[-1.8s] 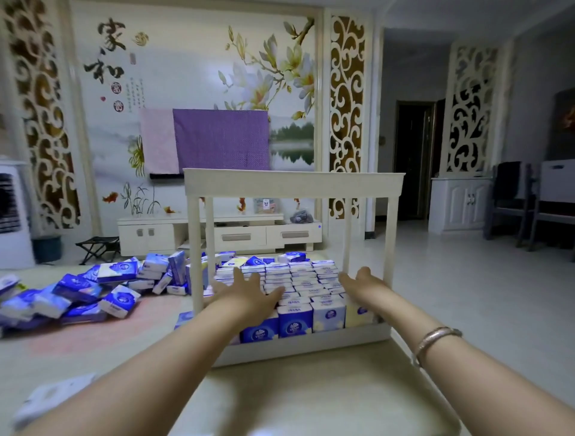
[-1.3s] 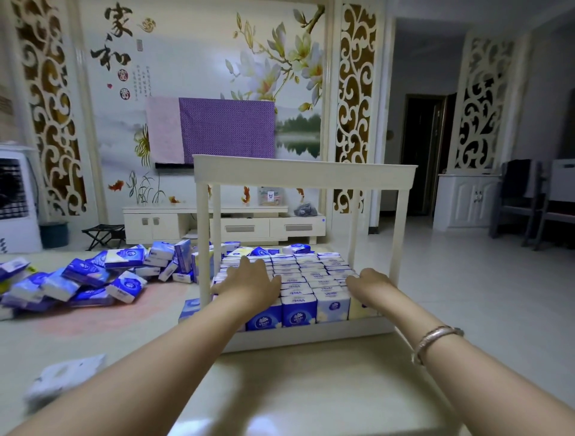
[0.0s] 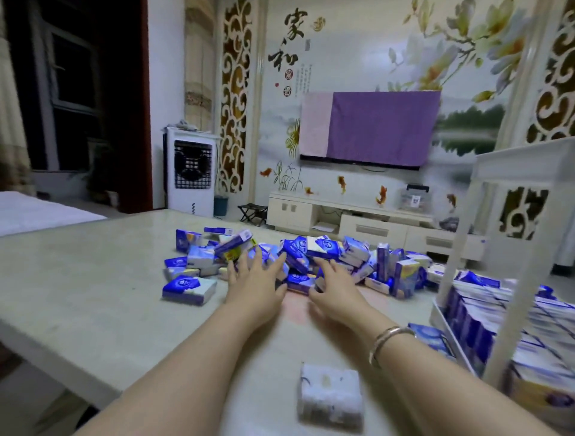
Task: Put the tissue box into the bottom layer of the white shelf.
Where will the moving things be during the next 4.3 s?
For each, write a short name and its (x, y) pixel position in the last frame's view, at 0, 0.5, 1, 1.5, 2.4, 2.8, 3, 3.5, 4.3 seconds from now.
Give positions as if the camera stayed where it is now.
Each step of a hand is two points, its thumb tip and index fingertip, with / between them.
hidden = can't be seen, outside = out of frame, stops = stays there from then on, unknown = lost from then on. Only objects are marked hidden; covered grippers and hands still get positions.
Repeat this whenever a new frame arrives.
light blue tissue pack: (268, 253) (293, 268) (308, 268) (270, 266) (502, 347) outside outside outside outside
lavender tissue pack: (323, 280) (330, 277) (328, 273) (281, 270) (566, 358) outside outside outside outside
blue and orange tissue pack: (296, 254) (298, 260) (300, 267) (302, 273) outside outside outside hidden hidden
left hand: (284, 281)/(283, 251) (290, 277)/(272, 293) (308, 276)/(304, 245) (288, 267)/(263, 243) outside outside outside outside outside
right hand: (312, 288)/(317, 259) (328, 286)/(333, 269) (338, 270)/(317, 273) (299, 287)/(305, 256) outside outside outside outside outside

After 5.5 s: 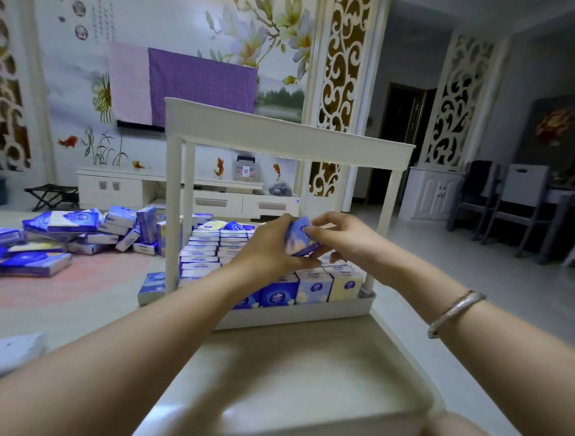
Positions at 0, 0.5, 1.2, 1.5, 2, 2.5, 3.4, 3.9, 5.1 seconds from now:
light blue tissue pack: (299, 236) (352, 241) (348, 252) hidden hidden hidden hidden hidden hidden
white floral tissue packs: (18, 352) (18, 352) (18, 352) (18, 352) (18, 352) (18, 352) (65, 267) (118, 243) (172, 248)
left hand: (321, 260)/(304, 228) (331, 262)/(334, 254) (329, 264)/(333, 256) (317, 255)/(323, 252) (145, 266)/(175, 274) (10, 340)/(16, 305) (86, 278)/(91, 234) (132, 244)/(133, 241) (184, 256)/(187, 243)
right hand: (303, 228)/(305, 227) (362, 236)/(354, 209) (352, 247)/(356, 232) (357, 264)/(352, 265) (216, 256)/(226, 258) (125, 300)/(118, 281) (72, 247)/(62, 270) (191, 224)/(179, 242) (198, 241)/(199, 255)

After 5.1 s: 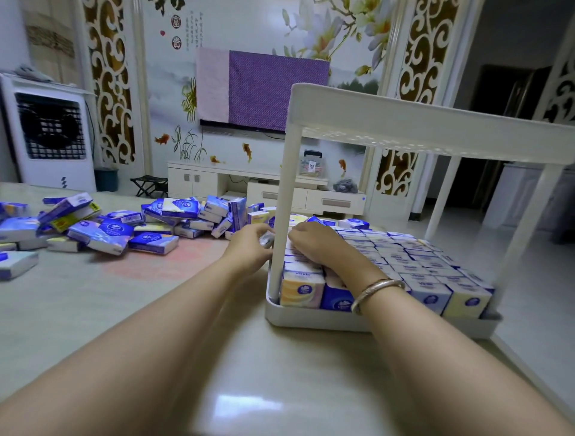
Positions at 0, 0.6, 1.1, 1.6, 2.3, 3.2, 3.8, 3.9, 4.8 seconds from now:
white floral tissue packs: (267, 239) (265, 244) (269, 245) (271, 248) hidden (280, 255) stops
blue and lilac tissue pack: (111, 236) (111, 236) (111, 236) (111, 236) (111, 236) (111, 236) (110, 242) (108, 232) (159, 238)
blue and pale green tissue pack: (13, 264) (13, 264) (13, 264) (13, 264) (13, 264) (13, 264) (13, 264) (13, 264) outside
left hand: (278, 248)/(280, 236) (261, 226)/(266, 232) (277, 243)/(284, 228) (277, 255)/(277, 234) (229, 247)/(253, 236) (74, 255)/(83, 225) (104, 249)/(87, 239) (104, 250)/(78, 232) (40, 262)/(36, 250)
right hand: (293, 234)/(294, 248) (298, 232)/(296, 244) (295, 229)/(297, 242) (297, 230)/(298, 244) (322, 232)/(309, 234) (138, 255)/(141, 238) (132, 255)/(149, 236) (136, 234)/(158, 232) (144, 226)/(152, 227)

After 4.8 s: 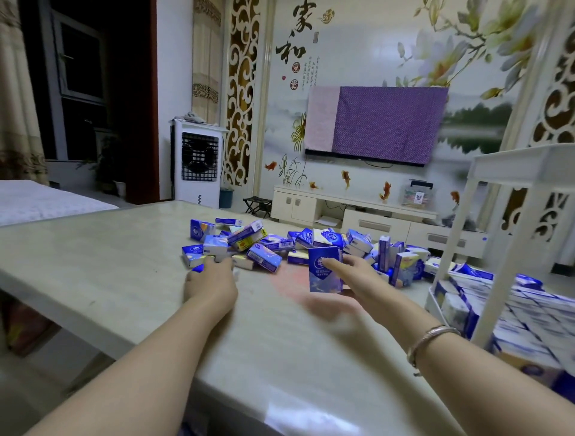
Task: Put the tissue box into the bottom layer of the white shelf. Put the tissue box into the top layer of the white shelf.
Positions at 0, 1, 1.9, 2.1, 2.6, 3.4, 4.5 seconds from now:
blue and lilac tissue pack: (325, 270) (530, 125) (517, 132) (485, 168) hidden hidden hidden
blue and pale green tissue pack: (203, 269) outside (553, 128) (528, 155) (524, 160) (533, 146) (533, 146)
left hand: (235, 276)/(230, 265) outside/(550, 18) (485, 135)/(505, 147) (485, 132)/(511, 145) (487, 139)/(500, 144) (408, 144)/(415, 155) (221, 265)/(226, 262)
right hand: (320, 259)/(322, 259) outside/(527, 94) (521, 139)/(512, 138) (515, 164)/(500, 153) (500, 164)/(496, 134) (500, 100)/(487, 94) (237, 251)/(244, 231)

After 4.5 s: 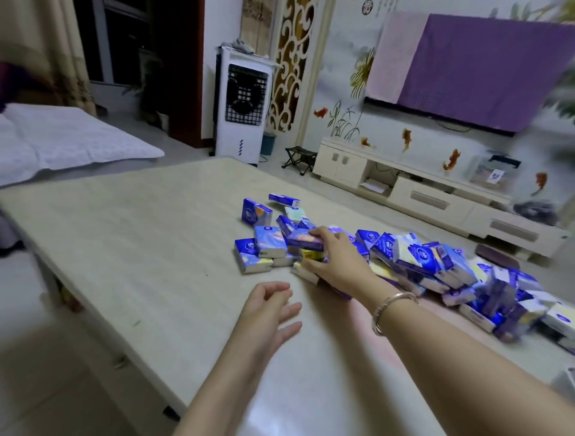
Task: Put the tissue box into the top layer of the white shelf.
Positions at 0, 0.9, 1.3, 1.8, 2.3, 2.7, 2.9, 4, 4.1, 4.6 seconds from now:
purple tissue pack: (305, 239) (397, 362) (392, 362) (447, 397) hidden hidden hidden hidden hidden hidden
sky blue tissue pack: hidden (386, 386) (398, 378) (454, 397) hidden hidden hidden hidden hidden hidden
small yellow box: (311, 254) (317, 311) stops
blue and white tissue pack: (454, 265) (454, 265) (448, 267) (479, 318) hidden hidden hidden hidden hidden hidden
left hand: (287, 291)/(293, 286) (427, 398)/(383, 308) (405, 377)/(386, 331) (468, 394)/(432, 343) unknown
right hand: (301, 259)/(310, 230) (409, 388)/(388, 330) (451, 292)/(454, 257) (505, 326)/(487, 323) unknown

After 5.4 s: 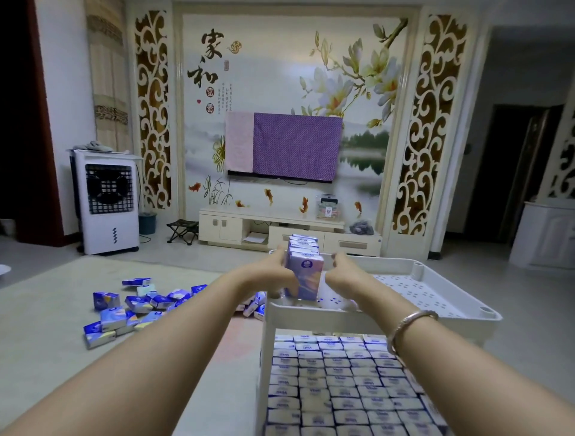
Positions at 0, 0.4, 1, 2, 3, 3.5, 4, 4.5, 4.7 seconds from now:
purple tissue pack: (307, 274) (305, 262) hidden hidden hidden hidden hidden hidden hidden
pale blue and pink tissue pack: (113, 318) (113, 318) (113, 318) (98, 277) (308, 240) (307, 251) (328, 279) (312, 283) (309, 281)
blue and cream tissue pack: (99, 334) (99, 334) (93, 330) hidden (324, 237) (321, 243) (327, 260) (310, 263) (309, 264)
blue and yellow tissue pack: (150, 323) (150, 323) (150, 323) (136, 270) (351, 237) (340, 240) (323, 251) (308, 258) (307, 259)
left hand: (298, 292)/(300, 256) (206, 296)/(211, 267) (92, 333)/(87, 315) (113, 273)/(114, 278) (310, 231)/(338, 248) (310, 245)/(304, 250) (321, 288)/(299, 258) (295, 285)/(297, 266) (292, 285)/(293, 278)
right hand: (320, 278)/(326, 258) (260, 264)/(237, 237) (155, 324)/(150, 315) (122, 263)/(145, 259) (315, 249)/(328, 236) (303, 256)/(324, 249) (329, 293)/(325, 262) (313, 301)/(307, 268) (314, 307)/(299, 293)

